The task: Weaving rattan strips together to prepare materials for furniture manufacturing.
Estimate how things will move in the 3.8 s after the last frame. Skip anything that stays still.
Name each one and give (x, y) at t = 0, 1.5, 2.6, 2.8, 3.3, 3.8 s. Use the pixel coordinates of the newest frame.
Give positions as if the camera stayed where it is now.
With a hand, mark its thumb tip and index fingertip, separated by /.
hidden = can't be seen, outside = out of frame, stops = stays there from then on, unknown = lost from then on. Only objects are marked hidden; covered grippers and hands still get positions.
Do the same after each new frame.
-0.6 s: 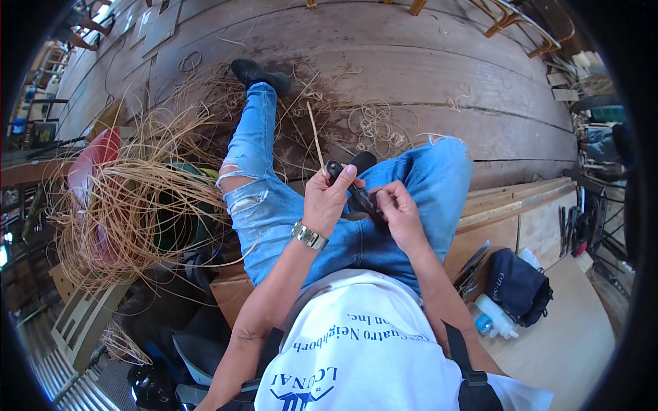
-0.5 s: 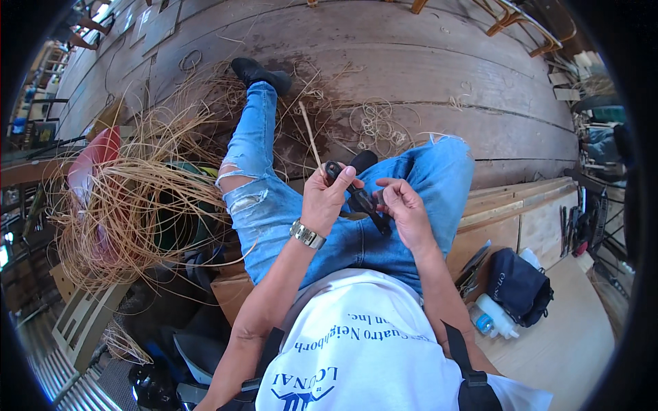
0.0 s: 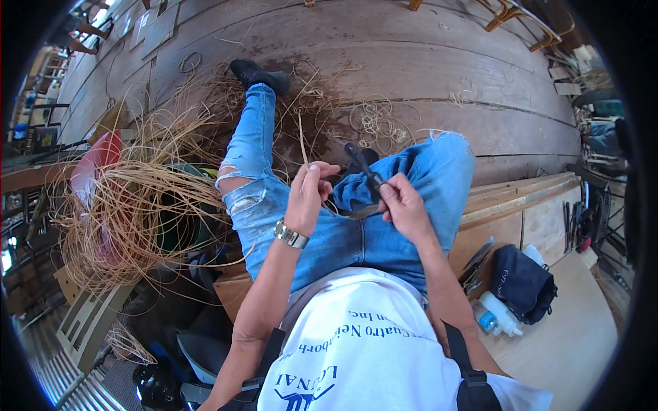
black-handled knife: (369, 173) (434, 266) hidden hidden (444, 275) (444, 275)
yellow and green cutters: (470, 281) (470, 281) (441, 254) (387, 220) (484, 246) hidden
long rattan strip: (303, 146) (350, 112) (354, 159) (356, 164) (276, 122) (315, 174)
left hand: (321, 163)/(329, 165) (337, 137)/(346, 134) (347, 176)/(348, 179) (347, 179)/(348, 183) (194, 120)/(204, 113) (284, 163)/(285, 167)
right hand: (381, 187)/(383, 195) (446, 276)/(439, 283) (439, 256)/(430, 230) (378, 227)/(367, 209) (474, 242)/(484, 230) (466, 228)/(486, 216)

